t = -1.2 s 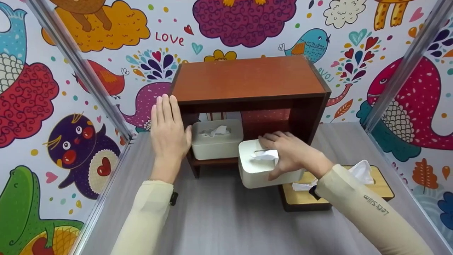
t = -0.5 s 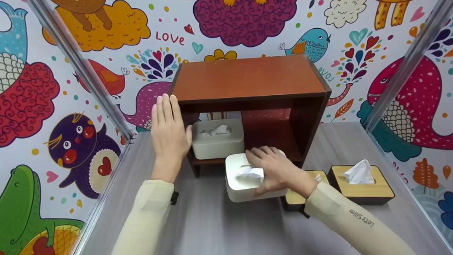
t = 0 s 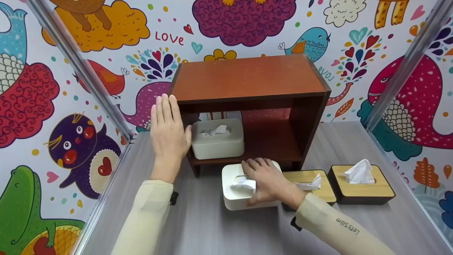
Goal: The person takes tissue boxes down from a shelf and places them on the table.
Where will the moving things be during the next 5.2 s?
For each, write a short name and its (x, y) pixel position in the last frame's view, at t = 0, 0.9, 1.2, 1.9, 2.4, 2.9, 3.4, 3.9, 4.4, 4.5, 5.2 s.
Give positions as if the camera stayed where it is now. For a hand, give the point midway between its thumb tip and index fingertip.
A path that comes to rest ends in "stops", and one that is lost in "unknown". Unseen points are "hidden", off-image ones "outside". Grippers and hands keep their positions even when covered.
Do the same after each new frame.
right hand: (244, 186) (246, 194) (246, 193) (245, 193) (245, 190) (249, 180) (252, 156) (237, 143) (228, 140) (227, 140) (224, 140)

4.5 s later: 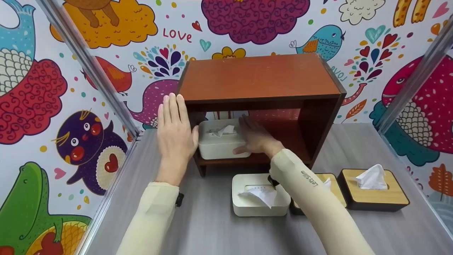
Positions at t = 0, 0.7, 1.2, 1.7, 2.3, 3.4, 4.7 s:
white plastic tissue box: (225, 139) (225, 141) (226, 144) (228, 147) (230, 158) (202, 180) (190, 197)
right hand: (234, 141) (231, 140) (232, 141) (235, 144) (240, 158) (213, 179) (197, 196)

